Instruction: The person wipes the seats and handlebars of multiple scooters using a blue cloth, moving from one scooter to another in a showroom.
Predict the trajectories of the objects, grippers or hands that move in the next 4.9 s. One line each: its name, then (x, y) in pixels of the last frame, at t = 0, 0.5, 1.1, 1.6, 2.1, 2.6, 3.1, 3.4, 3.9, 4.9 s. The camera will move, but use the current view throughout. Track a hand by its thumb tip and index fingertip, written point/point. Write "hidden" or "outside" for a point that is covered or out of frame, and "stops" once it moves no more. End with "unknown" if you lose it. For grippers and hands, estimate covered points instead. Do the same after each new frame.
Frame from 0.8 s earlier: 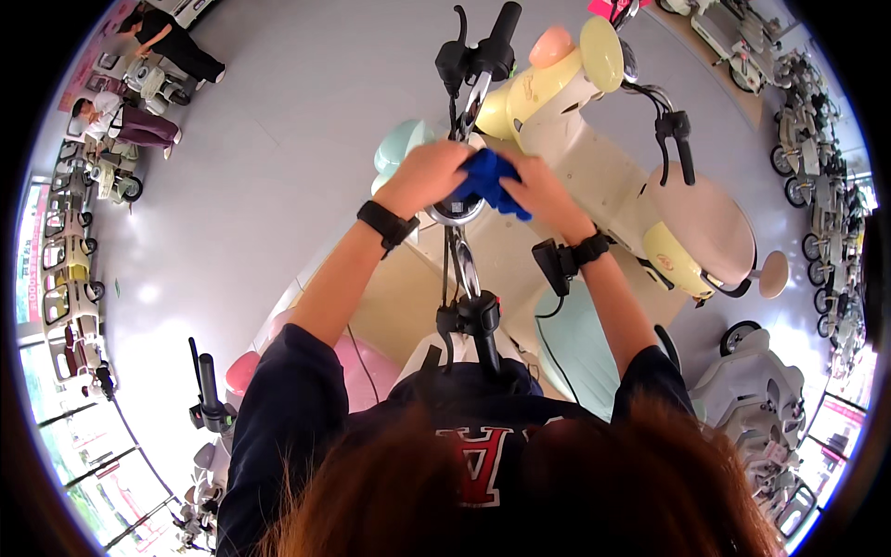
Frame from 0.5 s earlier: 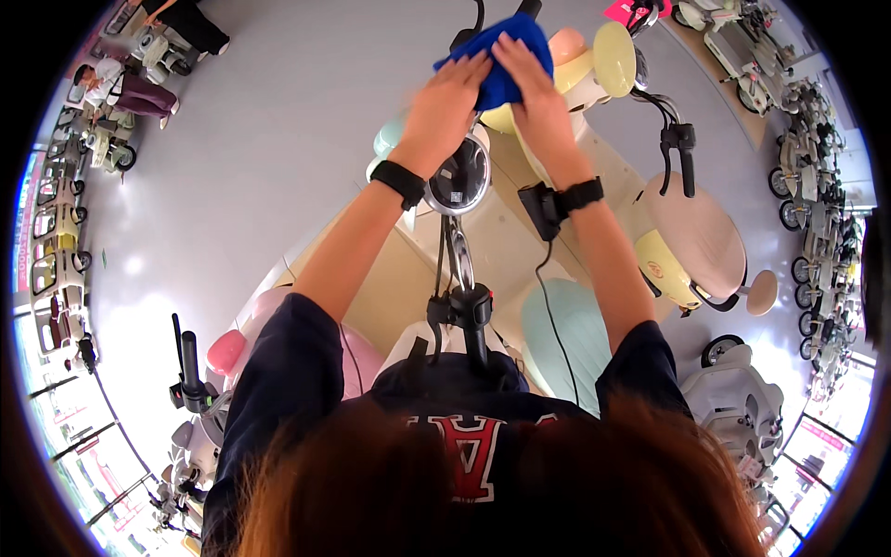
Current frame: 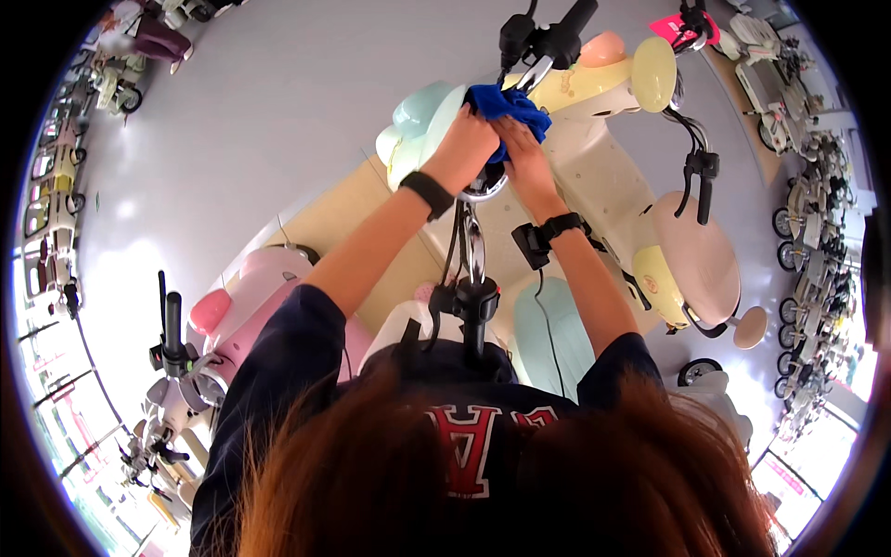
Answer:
blue cloth: (508, 114) (493, 80) (430, 171) (429, 104) (447, 195) (472, 281) (462, 378) (437, 399) (401, 433) (377, 518)
left hand: (473, 138)/(477, 124) (465, 81)/(484, 52) (429, 238)/(417, 193) (425, 120)/(429, 123) (448, 253)/(447, 218) (455, 320)/(470, 281) (435, 411)/(454, 389) outside outside (395, 520)/(378, 523)
right hand: (506, 157)/(489, 123) (513, 81)/(500, 45) (451, 196)/(417, 188) (441, 97)/(441, 98) (475, 223)/(445, 209) (501, 316)/(474, 286) (495, 383)/(480, 366) (461, 396)/(445, 385) (399, 428)/(392, 420) (378, 512)/(379, 522)

